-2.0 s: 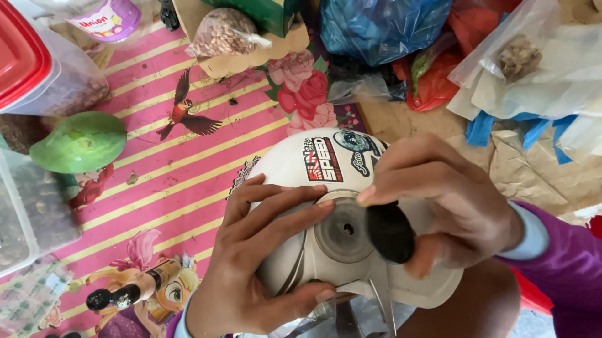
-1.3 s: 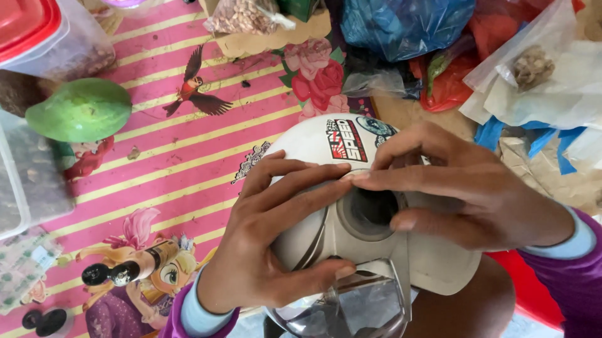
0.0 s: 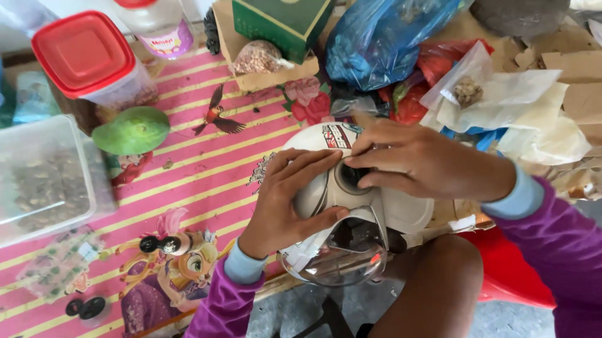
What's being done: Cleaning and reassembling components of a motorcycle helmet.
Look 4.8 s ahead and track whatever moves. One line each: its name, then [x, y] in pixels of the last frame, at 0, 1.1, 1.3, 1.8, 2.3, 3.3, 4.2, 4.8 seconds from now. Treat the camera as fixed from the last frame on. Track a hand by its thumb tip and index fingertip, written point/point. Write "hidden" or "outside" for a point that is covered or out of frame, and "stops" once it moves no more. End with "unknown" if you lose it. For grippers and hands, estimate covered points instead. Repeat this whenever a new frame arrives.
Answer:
white Honda helmet with visor: [350, 199] [359, 209] [358, 208] [354, 208] stops
black round visor screw cap: [354, 174] [359, 186] stops
left hand: [344, 215]/[336, 154] [344, 223]/[336, 164] [343, 225]/[340, 167] [342, 223]/[337, 166] [329, 213]/[340, 167] [337, 231]/[339, 170] stops
right hand: [365, 190]/[345, 168] [359, 202]/[350, 173] [342, 199]/[363, 173] [348, 202]/[358, 176] [369, 198]/[355, 173] [368, 194]/[361, 170] [348, 195]/[367, 170] [350, 201]/[368, 178]

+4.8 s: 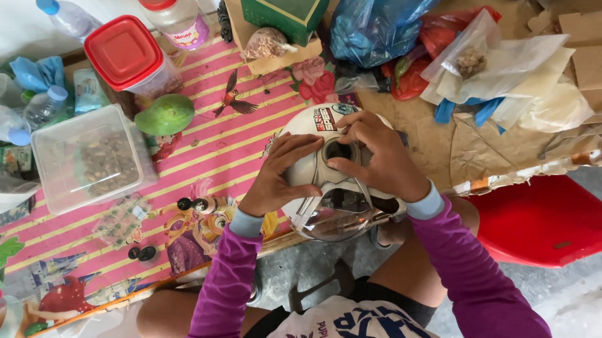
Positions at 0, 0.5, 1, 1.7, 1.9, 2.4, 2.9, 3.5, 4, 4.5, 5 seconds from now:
left hand: [322, 197]/[320, 143] [333, 201]/[324, 135] [336, 199]/[326, 134] [335, 199]/[325, 132] [333, 198]/[323, 133] [334, 199]/[322, 133] [333, 199]/[320, 134] [335, 199]/[322, 136] [336, 200]/[324, 137] [326, 192]/[318, 137] [273, 178]/[280, 152]
right hand: [332, 167]/[348, 147] [342, 166]/[337, 144] [347, 161]/[345, 136] [328, 159]/[346, 136] [337, 157]/[354, 138] [343, 171]/[336, 151] [332, 161]/[341, 144] [343, 172]/[337, 147] [333, 170]/[345, 154] [356, 168]/[352, 144] [402, 149]/[394, 125]

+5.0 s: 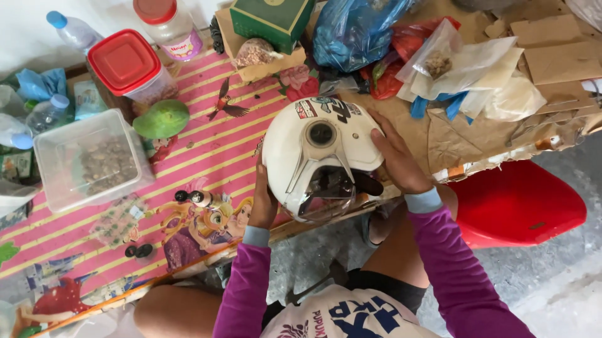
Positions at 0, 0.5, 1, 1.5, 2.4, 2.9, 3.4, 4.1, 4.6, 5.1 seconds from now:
white Honda helmet with visor: [322, 158] [329, 146] [324, 130] [313, 117] [295, 142] [304, 129] [311, 126] [306, 142] [300, 144] [275, 150]
black round visor screw cap: [321, 134] [352, 97] hidden hidden hidden hidden hidden hidden hidden hidden
left hand: [259, 164]/[266, 144] [255, 161]/[259, 139] [255, 164]/[259, 147] [256, 159]/[283, 144] [239, 159]/[250, 147] [252, 166]/[265, 153] [270, 173]/[281, 154] [290, 183]/[289, 157] [293, 181]/[298, 165] [257, 193]/[266, 171]
right hand: [372, 133]/[366, 115] [393, 104]/[375, 96] [386, 115]/[378, 112] [390, 115]/[378, 104] [359, 125]/[336, 117] [376, 114]/[356, 108] [387, 117]/[361, 111] [322, 180]/[327, 122] [315, 185]/[316, 124] [259, 216]/[243, 164]

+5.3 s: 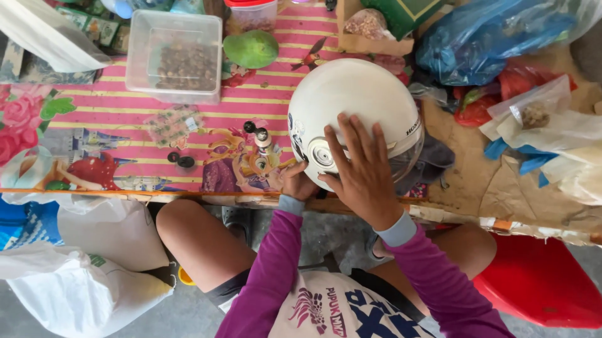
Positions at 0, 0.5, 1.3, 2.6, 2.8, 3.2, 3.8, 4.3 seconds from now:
white Honda helmet with visor: [354, 125] [339, 128] [350, 126] stops
black visor cap with grey rim: [185, 162] [185, 162] [185, 162] [205, 151] [210, 153] [252, 142] [357, 178] [387, 200]
small black ring washer: [173, 157] [173, 157] [173, 157] [193, 149] [192, 147] [236, 126] [335, 159] [274, 166]
left hand: [304, 162]/[317, 145] [298, 173]/[284, 147] [201, 157]/[195, 142] [190, 151]/[187, 142] [190, 147]/[189, 140] [232, 130]/[230, 119] [328, 165]/[330, 154] [273, 170]/[272, 165]
right hand: [320, 177]/[327, 128] [305, 183]/[305, 151] [222, 158]/[216, 145] [204, 158]/[204, 141] [207, 156]/[210, 138] [251, 147]/[251, 135] [360, 180]/[357, 168] [389, 203]/[392, 196]

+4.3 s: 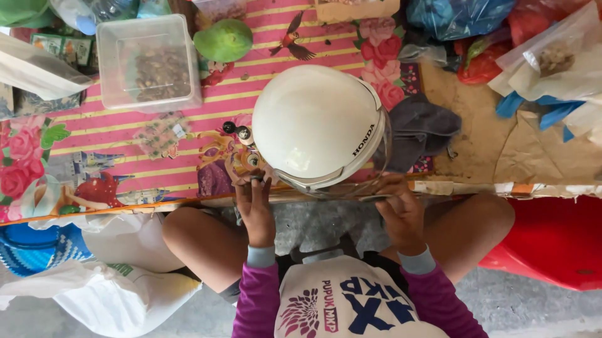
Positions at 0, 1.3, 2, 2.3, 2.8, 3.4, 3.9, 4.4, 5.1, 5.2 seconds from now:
white Honda helmet with visor: [320, 130] [323, 130] [345, 139] [341, 134] [329, 132] [322, 129] [325, 133] stops
black visor cap with grey rim: [374, 197] [317, 196] [374, 161] [367, 163] [377, 156] [386, 123] [391, 134] [393, 136] [393, 143] [392, 145]
small black ring washer: [256, 176] [287, 200] [304, 154] [309, 144] [295, 137] [288, 138] [293, 133] [301, 134] hidden hidden
left hand: [254, 182]/[252, 176] [302, 195]/[299, 193] [306, 150]/[296, 138] [308, 142]/[302, 135] [295, 138]/[291, 133] [295, 138]/[292, 130] [305, 130]/[298, 126] [318, 140]/[304, 131] [317, 136]/[298, 127] [317, 137]/[298, 127]
right hand: [377, 201]/[378, 194] [313, 198]/[311, 186] [379, 160]/[377, 152] [375, 164]/[373, 154] [388, 157]/[380, 137] [401, 124]/[392, 110] [408, 135]/[400, 118] [411, 142]/[403, 128] [412, 145]/[401, 131] [411, 147]/[401, 135]

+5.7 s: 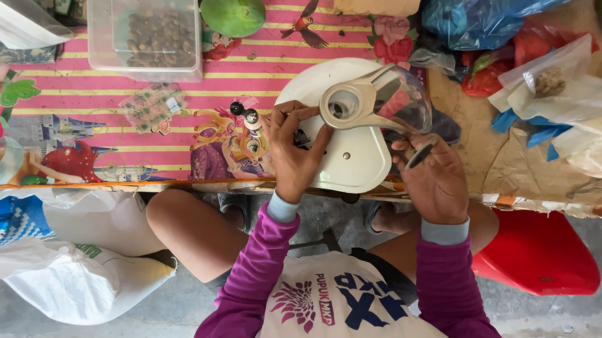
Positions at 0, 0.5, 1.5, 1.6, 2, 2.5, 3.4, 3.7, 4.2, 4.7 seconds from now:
white Honda helmet with visor: [346, 124] [347, 127] [337, 124] stops
black visor cap with grey rim: [420, 155] [410, 169] [344, 103] [343, 106] [342, 98] [334, 100] [333, 109] [333, 109] [334, 105] [345, 112]
left hand: [331, 128]/[317, 112] [335, 132]/[319, 114] [334, 127]/[320, 109] [332, 128]/[317, 108] [333, 124]/[320, 105] [330, 123]/[315, 108] [324, 127]/[316, 108] [316, 127]/[310, 112] [332, 117]/[323, 93] [344, 126]/[331, 93]
right hand: [430, 158]/[420, 145] [420, 171]/[410, 155] [344, 99]/[344, 81] [344, 105]/[346, 93] [358, 122]/[347, 92] [348, 121]/[343, 93] [345, 133]/[336, 106] [346, 131]/[337, 105] [354, 124]/[343, 105] [358, 128]/[347, 108]

